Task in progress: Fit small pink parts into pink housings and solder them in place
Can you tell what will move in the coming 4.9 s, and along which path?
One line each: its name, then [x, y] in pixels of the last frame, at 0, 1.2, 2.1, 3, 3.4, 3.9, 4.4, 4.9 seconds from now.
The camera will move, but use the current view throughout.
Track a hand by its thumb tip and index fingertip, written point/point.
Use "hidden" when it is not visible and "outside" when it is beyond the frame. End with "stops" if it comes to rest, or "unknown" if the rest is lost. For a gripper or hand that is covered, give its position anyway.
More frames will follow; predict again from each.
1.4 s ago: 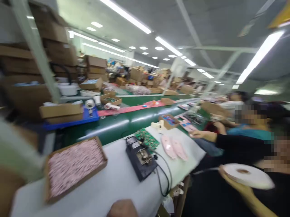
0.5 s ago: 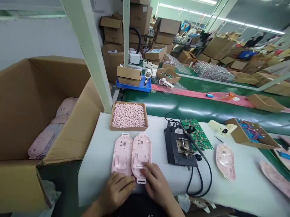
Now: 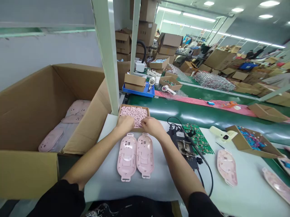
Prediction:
left hand: [133, 123]/[132, 124] [116, 148]/[117, 145] [129, 144]/[133, 142] [128, 144]/[130, 143] [127, 144]/[127, 144] [127, 142]/[128, 137] [126, 143]/[128, 139] [126, 144]/[127, 140]
right hand: [143, 123]/[142, 125] [146, 142]/[145, 144] [148, 140]/[145, 142] [146, 142]/[144, 143] [147, 141]/[144, 142] [150, 138]/[150, 135] [146, 141]/[150, 132] [147, 142]/[151, 133]

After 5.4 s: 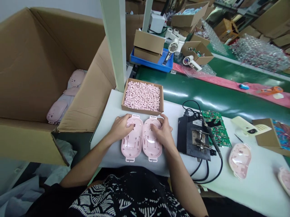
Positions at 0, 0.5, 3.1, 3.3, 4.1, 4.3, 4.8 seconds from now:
pink oval housing: [132, 139] [132, 139] [134, 151] stops
black soldering iron: [211, 135] [211, 135] [159, 150] [156, 151] [155, 150] [154, 150] [157, 150]
left hand: [132, 124]/[133, 119] [130, 126]/[133, 117] [131, 135]/[134, 133] [131, 135]/[134, 133] stops

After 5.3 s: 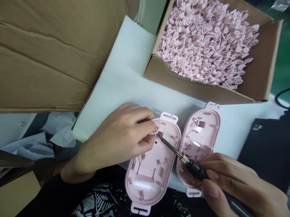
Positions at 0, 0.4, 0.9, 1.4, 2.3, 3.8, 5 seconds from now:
pink oval housing: [152, 164] [152, 164] [152, 164] [159, 175] [167, 176] stops
pink oval housing: [198, 148] [198, 148] [198, 148] [198, 148] [204, 151] [205, 151] [195, 146]
black soldering iron: [207, 178] [206, 178] [207, 176] [274, 199] outside [289, 203] outside
left hand: [150, 132]/[154, 132] [149, 131]/[154, 132] [150, 131]/[154, 132] [188, 131]/[188, 122] [201, 122]/[196, 119] [200, 122]/[194, 119] [190, 117]/[187, 122]
right hand: [199, 174]/[194, 177] [199, 174]/[195, 176] [204, 177]/[204, 181] [254, 175]/[270, 193] [262, 168]/[274, 189] [250, 166]/[269, 188] [270, 186]/[269, 189]

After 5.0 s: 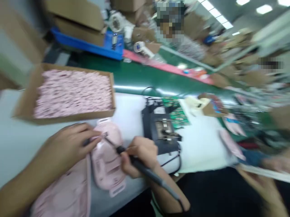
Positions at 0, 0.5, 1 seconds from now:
pink oval housing: [108, 157] [110, 154] [112, 151]
black soldering iron: [138, 165] [193, 109] [191, 118]
right hand: [123, 157]/[127, 158] [191, 107]/[186, 99] [189, 136]/[177, 128]

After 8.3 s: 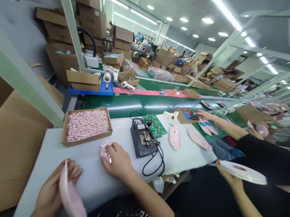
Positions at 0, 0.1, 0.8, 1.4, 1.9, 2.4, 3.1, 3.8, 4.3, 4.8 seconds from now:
pink oval housing: [70, 196] [76, 188] [66, 215] [105, 179] stops
pink oval housing: [107, 153] [118, 154] [124, 164] [122, 155] [123, 155] [129, 157] [130, 165] [122, 159] [130, 167] [130, 169]
left hand: [68, 165]/[72, 164] [69, 160]/[81, 161] [91, 155]/[94, 149] unknown
right hand: [104, 161]/[107, 150] [106, 170]/[108, 157] [114, 144]/[113, 142] [105, 128]/[104, 129] [116, 148]/[113, 145] [123, 174]/[122, 174] [130, 152]/[126, 151] [115, 162]/[113, 158] [129, 155]/[125, 155] [123, 160]/[120, 159]

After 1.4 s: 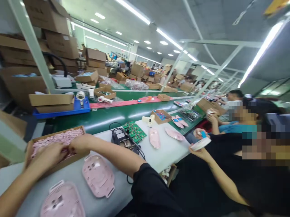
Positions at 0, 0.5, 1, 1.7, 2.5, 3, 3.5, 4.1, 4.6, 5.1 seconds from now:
pink oval housing: [63, 205] [63, 205] [63, 205] [63, 205] [63, 205] [63, 205] [63, 205] [63, 205] [63, 205] [31, 208]
pink oval housing: [98, 175] [100, 175] [108, 175] [112, 184] [101, 181] [111, 186] [111, 190] [108, 196] [102, 190] [103, 192]
right hand: [74, 151]/[74, 153] [86, 168]/[83, 166] [99, 196]/[98, 197] [107, 169]/[103, 169] [89, 186]/[87, 183] [106, 172]/[102, 173] [100, 181]/[96, 181] [95, 172]/[91, 171] [94, 168]/[90, 164] [89, 187]/[84, 186]

